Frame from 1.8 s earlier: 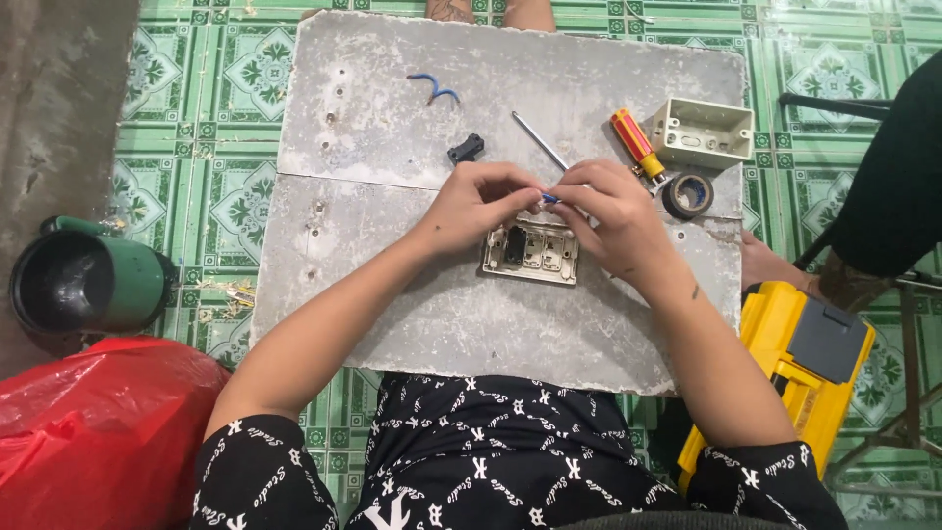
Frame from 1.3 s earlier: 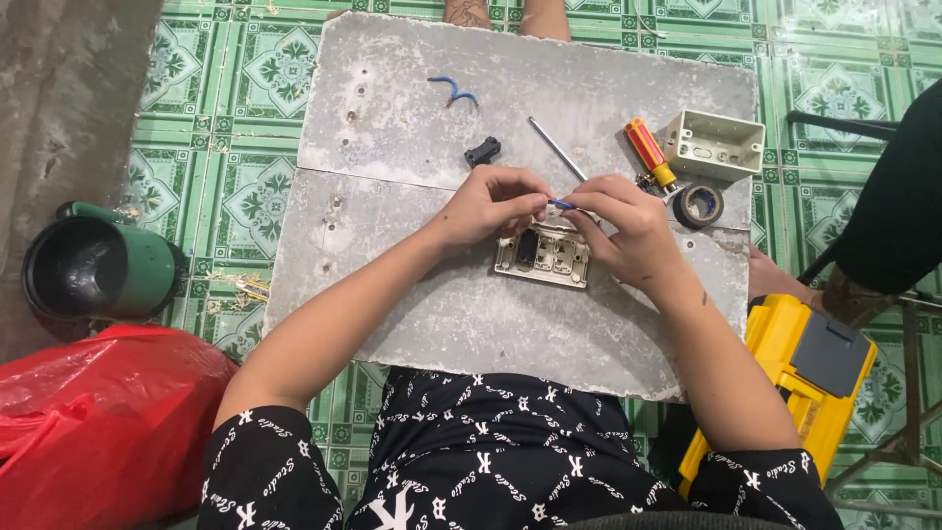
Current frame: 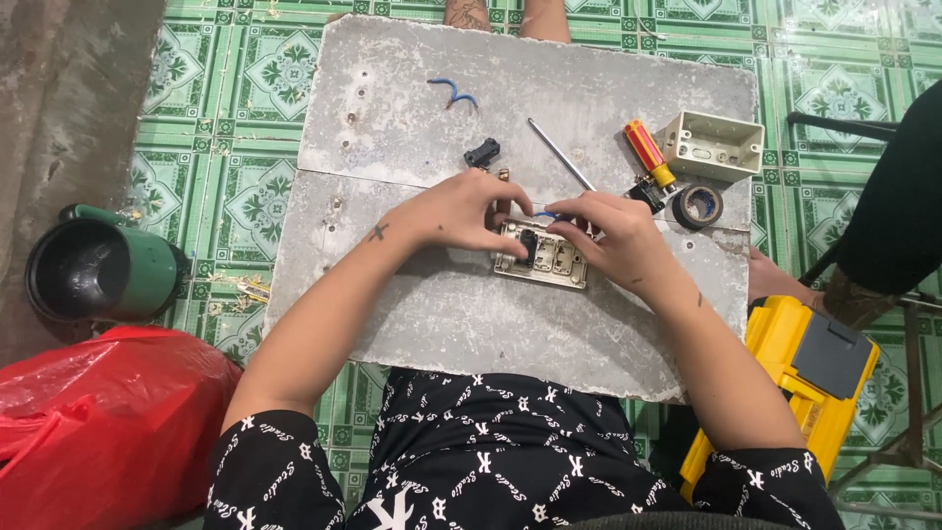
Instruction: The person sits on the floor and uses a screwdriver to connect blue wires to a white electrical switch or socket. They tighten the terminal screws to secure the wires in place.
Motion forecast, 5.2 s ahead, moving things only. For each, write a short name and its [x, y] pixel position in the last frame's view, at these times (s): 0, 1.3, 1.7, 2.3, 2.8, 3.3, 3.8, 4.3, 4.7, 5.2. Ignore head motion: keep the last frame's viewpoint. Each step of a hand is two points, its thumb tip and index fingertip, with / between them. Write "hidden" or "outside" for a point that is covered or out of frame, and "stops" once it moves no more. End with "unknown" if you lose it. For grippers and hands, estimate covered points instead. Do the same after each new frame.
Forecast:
white switch plate with black module: [542, 253] [537, 261] [537, 260] [542, 258] [540, 262] [542, 260] [549, 239] [548, 207] [538, 184] [528, 197]
short blue wire: [548, 215] [528, 236] [529, 237] [549, 231] [550, 235] [550, 232] [557, 199] [556, 160] [524, 138] [522, 152]
metal screwdriver shaft: [567, 162] [567, 162] [567, 162] [567, 162] [567, 163] [568, 169] [650, 168] [661, 212] [697, 197] [605, 172]
left hand: [525, 256]/[528, 217] [518, 282]/[520, 227] [519, 283]/[519, 228] [518, 282]/[520, 227] [512, 295]/[535, 230] [507, 293]/[533, 234] [525, 270]/[551, 207] [525, 240]/[547, 164] [519, 215]/[527, 151] [513, 154]/[524, 156]
right hand: [552, 220]/[547, 206] [543, 237]/[545, 237] [537, 236]/[548, 241] [588, 179]/[587, 172] [588, 182]/[583, 164] [603, 179]/[594, 162] [673, 178]/[629, 154] [626, 186]/[630, 188] [696, 192]/[658, 195] [613, 180]/[608, 167]

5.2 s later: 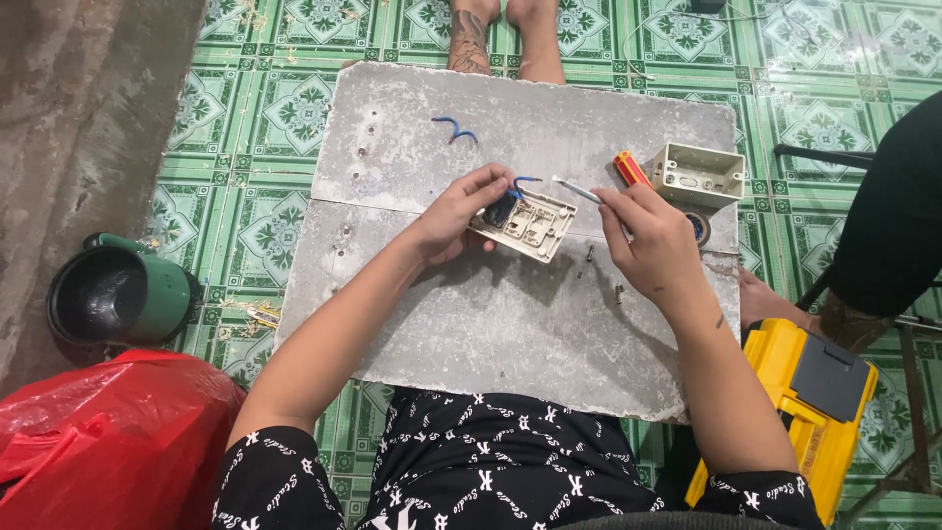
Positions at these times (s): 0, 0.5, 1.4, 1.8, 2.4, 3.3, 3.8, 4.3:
white switch plate with black module: [524, 222] [527, 241] stops
short blue wire: [518, 181] [531, 201] [534, 207] stops
metal screwdriver shaft: [592, 197] [570, 221] [565, 225] stops
left hand: [509, 183]/[520, 185] [520, 199]/[526, 205] [524, 203]/[525, 210] stops
right hand: [602, 206]/[598, 195] [583, 227]/[576, 217] [579, 232]/[572, 223] stops

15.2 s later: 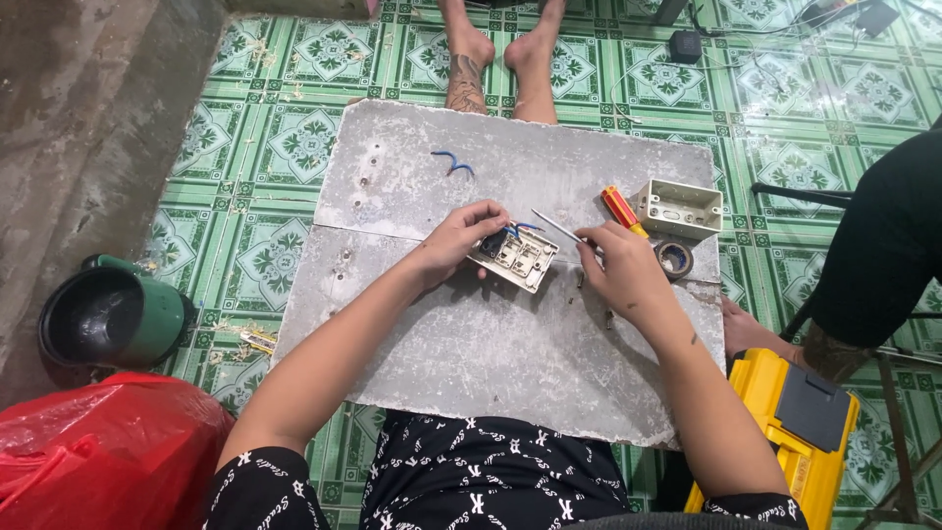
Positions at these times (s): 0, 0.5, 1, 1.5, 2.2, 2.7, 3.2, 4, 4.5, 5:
white switch plate with black module: [514, 253] [519, 271] [516, 307] [517, 320] [527, 248] [530, 256] [530, 257] [529, 260] stops
short blue wire: [520, 225] [527, 242] [529, 280] [535, 296] [532, 214] [543, 220] [547, 226] [546, 230] [543, 230] [542, 221]
short blue wire: [453, 160] [453, 160] [453, 160] [467, 155] [610, 193] [530, 233] [529, 241] [522, 246] [522, 240] [518, 235]
metal screwdriver shaft: [565, 231] [547, 234] [531, 226] stops
left hand: [508, 221]/[512, 227] [510, 235]/[517, 237] [514, 280]/[526, 274] [508, 299]/[529, 292] [505, 234]/[520, 224] [511, 243]/[530, 223] [513, 248]/[533, 227] [517, 246]/[533, 228] [528, 250]/[535, 228] [527, 246]/[533, 228]
right hand: [580, 245]/[572, 236] [573, 250]/[568, 237] [491, 174]/[489, 165] [480, 157]/[485, 156] [639, 197]/[643, 195] [545, 246]/[550, 244] [544, 246]/[547, 245] [537, 248]/[536, 250] [534, 252]/[529, 254] [526, 252]/[522, 252]

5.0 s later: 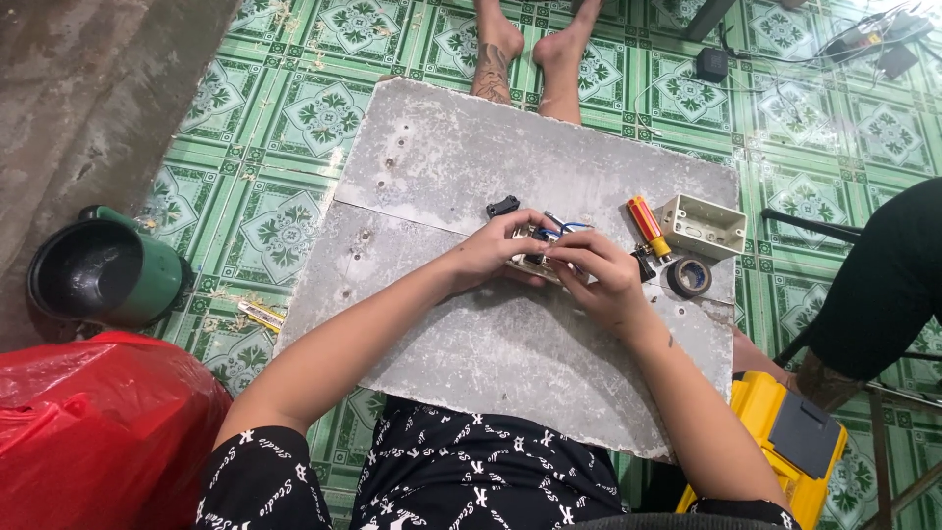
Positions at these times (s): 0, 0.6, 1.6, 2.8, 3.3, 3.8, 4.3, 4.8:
white switch plate with black module: [542, 262] [541, 262] [548, 242] [541, 207] [539, 208] [537, 216] stops
short blue wire: [567, 225] [568, 231] [559, 211] [527, 171] [531, 175] [538, 185] [540, 188] [542, 197]
short blue wire: [549, 237] [548, 241] [559, 234] [532, 189] [537, 196] [542, 206] [544, 210] [546, 218]
metal screwdriver shaft: [561, 225] [561, 225] [606, 254] [604, 228] [596, 226] [564, 237] [561, 238] [560, 245]
left hand: [550, 248]/[556, 231] [544, 254]/[559, 234] [547, 233]/[549, 216] [520, 195]/[527, 183] [524, 198]/[528, 186] [531, 208]/[532, 194] [533, 209]/[530, 195] [536, 216]/[533, 199]
right hand: [551, 254]/[547, 254] [547, 259]/[543, 259] [588, 244]/[587, 227] [606, 233]/[601, 220] [603, 234]/[593, 224] [587, 245]/[572, 238] stops

